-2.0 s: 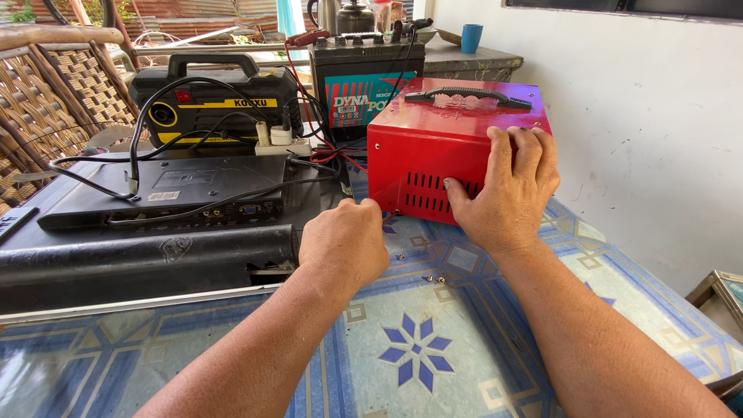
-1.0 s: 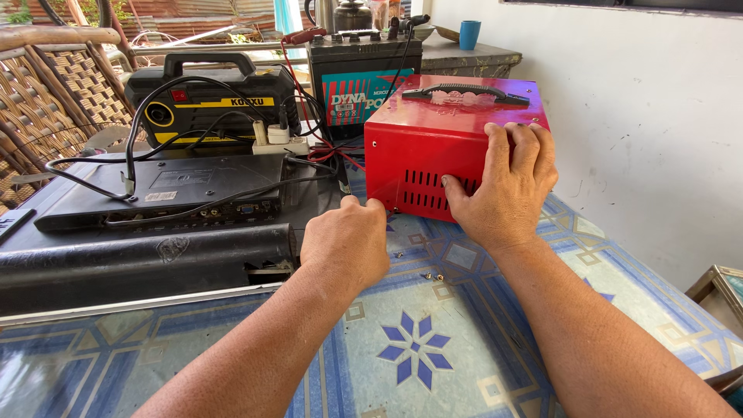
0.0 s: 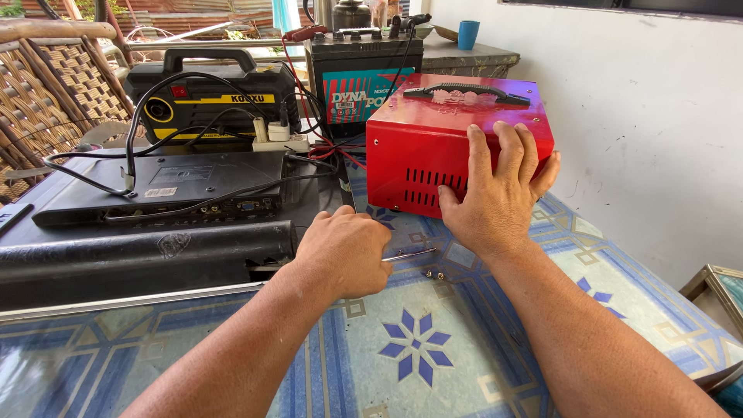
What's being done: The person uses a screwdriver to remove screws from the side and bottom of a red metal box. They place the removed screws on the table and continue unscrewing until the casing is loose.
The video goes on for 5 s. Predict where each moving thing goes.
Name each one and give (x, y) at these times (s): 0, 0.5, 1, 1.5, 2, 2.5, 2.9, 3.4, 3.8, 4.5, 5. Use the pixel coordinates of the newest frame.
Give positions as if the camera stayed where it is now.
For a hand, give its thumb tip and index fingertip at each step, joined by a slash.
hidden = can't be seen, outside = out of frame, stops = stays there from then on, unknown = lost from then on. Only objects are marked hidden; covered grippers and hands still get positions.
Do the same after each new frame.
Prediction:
yellow-handled screwdriver: (392, 259) (374, 272) (374, 272) (374, 272) (381, 265) (368, 230) (371, 228) (373, 227) (379, 222) (377, 233) hidden
left hand: (382, 273)/(372, 262) (389, 215)/(390, 210) (389, 214)/(393, 217) (379, 263)/(366, 259) (376, 271)/(368, 264) (356, 257)/(353, 237) (355, 260)/(354, 236) (359, 262)/(356, 231) (368, 257)/(362, 230) (375, 237)/(362, 222) (366, 269)/(363, 247)
right hand: (444, 192)/(474, 133) (444, 191)/(471, 130) (442, 192)/(467, 133) (444, 191)/(470, 130) (448, 194)/(473, 132) (446, 196)/(474, 134) (446, 195)/(473, 134) (446, 196)/(472, 134) (446, 193)/(475, 132) (397, 250)/(385, 231) (385, 242)/(379, 232)

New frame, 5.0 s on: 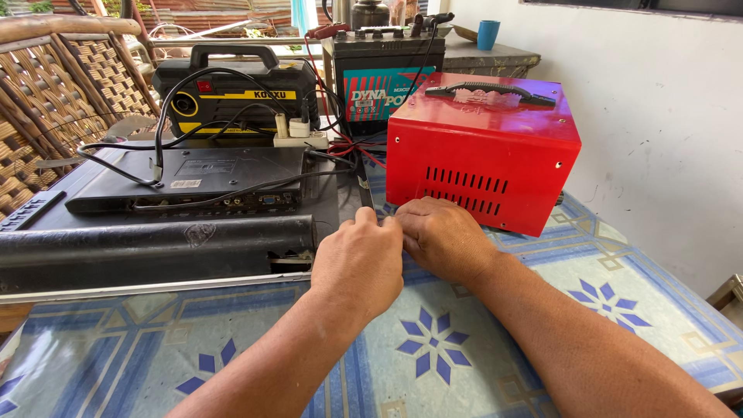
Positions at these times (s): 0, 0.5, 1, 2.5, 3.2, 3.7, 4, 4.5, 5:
yellow-handled screwdriver: hidden hidden hidden (380, 224) (385, 226) (391, 224) (383, 223) (384, 212) (365, 201)
left hand: (382, 264)/(379, 243) (381, 257)/(373, 237) (378, 254)/(372, 240) (384, 234)/(373, 220) (388, 234)/(375, 225) (392, 227)/(377, 230) (386, 228)/(376, 224) (402, 216)/(391, 206) (385, 203)/(377, 209)
right hand: (402, 239)/(396, 228) (398, 235)/(395, 228) (396, 232)/(390, 226) (397, 229)/(388, 216) (396, 228)/(392, 217) (398, 227)/(394, 216) (400, 229)/(390, 218) (406, 220)/(394, 203) (440, 219)/(438, 212)

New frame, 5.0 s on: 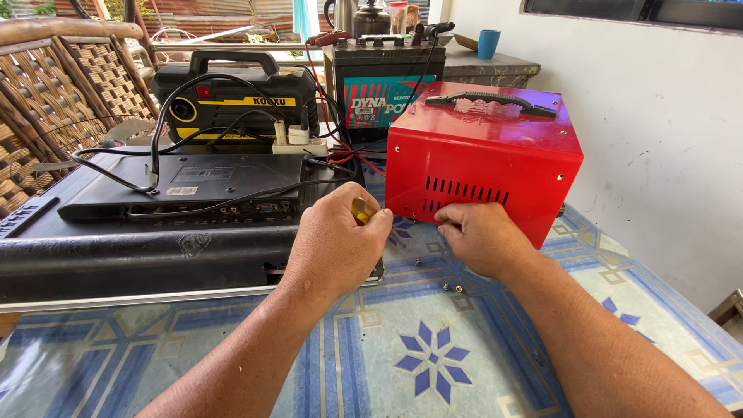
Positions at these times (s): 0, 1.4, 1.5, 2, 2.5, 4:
yellow-handled screwdriver: (366, 216) (375, 229) (380, 239) (392, 258) (404, 271) (381, 279)
small metal screw: hidden hidden hidden hidden (443, 250) (422, 286)
left hand: (386, 214)/(377, 220) (386, 227)/(385, 225) (386, 238)/(385, 228) (375, 287)/(370, 274) (382, 299)/(380, 280) (391, 135)/(395, 138)
right hand: (441, 230)/(438, 222) (437, 213)/(432, 206) (437, 221)/(432, 210) (428, 227)/(425, 228) (441, 241)/(440, 243) (552, 150)/(543, 172)

